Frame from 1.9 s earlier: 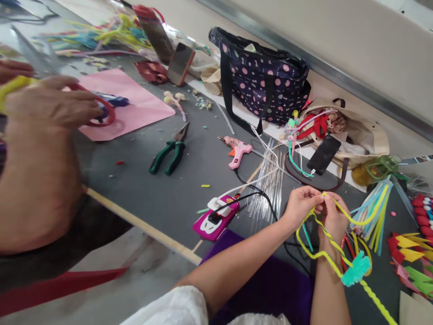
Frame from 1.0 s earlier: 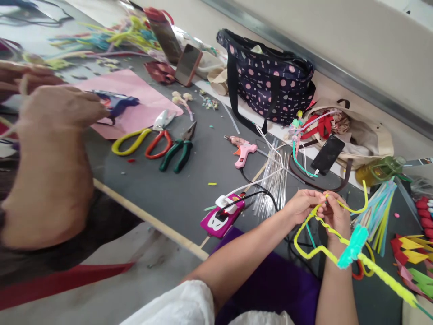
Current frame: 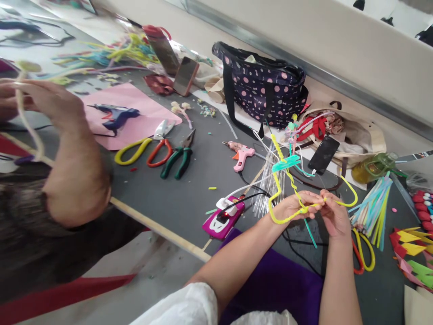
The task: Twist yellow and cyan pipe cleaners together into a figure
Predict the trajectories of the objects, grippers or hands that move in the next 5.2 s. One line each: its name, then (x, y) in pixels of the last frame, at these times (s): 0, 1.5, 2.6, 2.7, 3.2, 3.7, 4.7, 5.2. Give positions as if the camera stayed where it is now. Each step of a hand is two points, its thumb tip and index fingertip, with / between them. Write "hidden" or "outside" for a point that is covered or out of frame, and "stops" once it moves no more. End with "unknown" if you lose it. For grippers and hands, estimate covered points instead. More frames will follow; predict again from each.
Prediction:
yellow and cyan pipe cleaner figure: (293, 185) (321, 169) (328, 172) (330, 175) (339, 181) (350, 206) (345, 207) (338, 188)
left hand: (325, 202)/(323, 205) (329, 201)/(335, 196) (331, 202)/(333, 204) (331, 202)/(333, 204) (335, 206)/(334, 208) (336, 207)/(336, 210) (337, 205)/(332, 207) (334, 202)/(329, 199)
right hand: (325, 199)/(324, 198) (343, 197)/(344, 195) (339, 206)/(336, 207) (339, 206)/(336, 206) (339, 208)/(338, 209) (341, 206)/(338, 206) (337, 199)/(335, 200) (334, 198)/(332, 197)

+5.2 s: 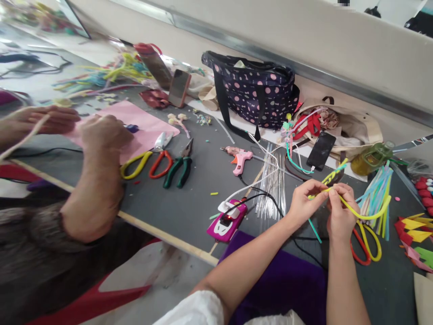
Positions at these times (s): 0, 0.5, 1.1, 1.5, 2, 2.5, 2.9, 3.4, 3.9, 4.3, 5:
yellow and cyan pipe cleaner figure: (336, 181) (327, 186) (311, 175) (325, 180) (327, 182) (333, 187) (337, 188) (328, 189) (323, 192) (322, 194) (320, 195)
left hand: (332, 194)/(328, 192) (315, 178)/(311, 178) (295, 165)/(291, 165) (302, 169)/(300, 171) (299, 170)/(299, 170) (305, 175)/(303, 175) (308, 178)/(305, 178) stops
right hand: (332, 190)/(331, 190) (337, 191)/(341, 186) (339, 188)/(334, 188) (336, 187)/(331, 189) (339, 189)/(336, 189) (356, 194)/(355, 186) (361, 195)/(358, 188) (337, 190)/(336, 191) (342, 193)/(358, 181) (334, 193)/(343, 184) (325, 196)/(321, 187)

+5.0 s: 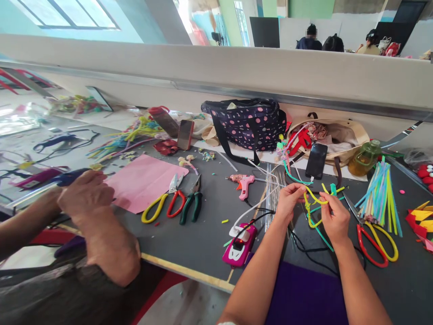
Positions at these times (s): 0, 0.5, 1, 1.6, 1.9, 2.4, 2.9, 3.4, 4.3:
yellow and cyan pipe cleaner figure: (320, 201) (321, 202) (320, 201) (325, 197) (321, 200) (321, 201) (321, 206) (322, 196) (338, 223)
left hand: (307, 187)/(306, 190) (308, 188)/(306, 189) (301, 185)/(299, 186) (299, 184)/(297, 185) (302, 185)/(300, 186) (302, 186)/(302, 187) (308, 191)/(308, 192) (296, 184)/(296, 181) (315, 194)/(315, 195)
right hand: (325, 201)/(319, 194) (317, 210)/(310, 202) (328, 203)/(337, 184) (359, 198)/(360, 194) (330, 202)/(335, 187) (324, 204)/(319, 193) (322, 201)/(317, 191) (359, 197)/(354, 197) (327, 196)/(324, 197)

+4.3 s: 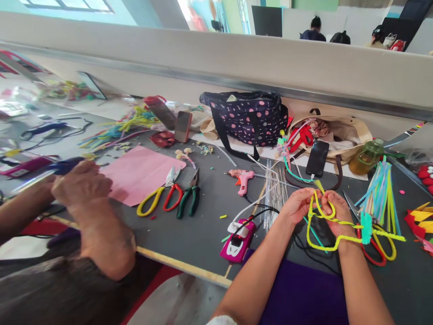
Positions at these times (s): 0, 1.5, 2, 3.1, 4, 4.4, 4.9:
yellow and cyan pipe cleaner figure: (338, 222) (344, 230) (344, 230) (334, 228) (291, 189) (315, 169) (311, 170)
left hand: (315, 192)/(316, 193) (324, 194)/(320, 195) (322, 194)/(320, 195) (324, 198)/(323, 199) (320, 202)/(322, 201) (319, 202)/(321, 193) (316, 190)/(316, 188)
right hand: (328, 195)/(325, 196) (326, 195)/(326, 195) (325, 195)/(325, 195) (325, 194)/(325, 194) (328, 197)/(328, 201) (340, 192)/(340, 197) (339, 193)/(337, 195)

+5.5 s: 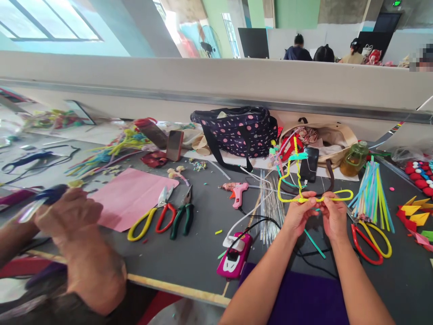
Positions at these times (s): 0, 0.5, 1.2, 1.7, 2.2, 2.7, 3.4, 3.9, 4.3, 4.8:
yellow and cyan pipe cleaner figure: (300, 177) (300, 175) (312, 170) (311, 175) (309, 175) (331, 187) (329, 184) (325, 186) (325, 189) (327, 191)
left hand: (316, 201)/(314, 194) (316, 201)/(312, 196) (306, 193)/(303, 196) (319, 202)/(317, 198) (318, 203)/(321, 203) (321, 203)/(322, 206) (321, 202)/(320, 201) (314, 199)/(314, 197) (314, 198)/(313, 199) (310, 196)/(309, 197)
right hand: (325, 198)/(324, 201) (324, 198)/(324, 200) (334, 195)/(335, 197) (332, 196)/(332, 199) (321, 200)/(320, 204) (322, 202)/(322, 203) (322, 200)/(320, 201) (318, 199)/(313, 201) (339, 195)/(335, 201) (334, 202)/(328, 205)

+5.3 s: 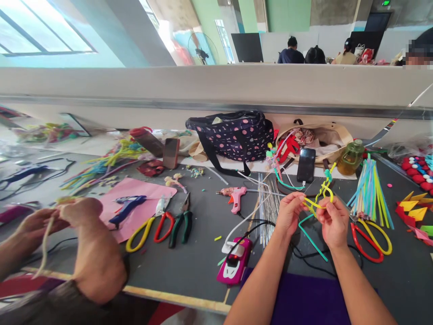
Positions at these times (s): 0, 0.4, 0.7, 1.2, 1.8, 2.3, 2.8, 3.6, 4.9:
yellow and cyan pipe cleaner figure: (323, 192) (322, 193) (319, 190) (330, 202) (340, 215) (342, 218) (345, 219) (337, 224) (310, 178)
left hand: (305, 197)/(304, 197) (298, 196)/(296, 197) (290, 193)/(287, 198) (303, 196)/(303, 196) (314, 199)/(314, 201) (314, 202)/(313, 205) (314, 202)/(315, 204) (315, 207)/(316, 208) (315, 199)/(317, 200)
right hand: (328, 203)/(323, 208) (347, 194)/(337, 198) (345, 191)/(342, 195) (313, 200)/(313, 198) (318, 198)/(317, 199) (318, 199)/(318, 201) (317, 198)/(317, 201) (317, 201)/(316, 205) (328, 195)/(328, 197)

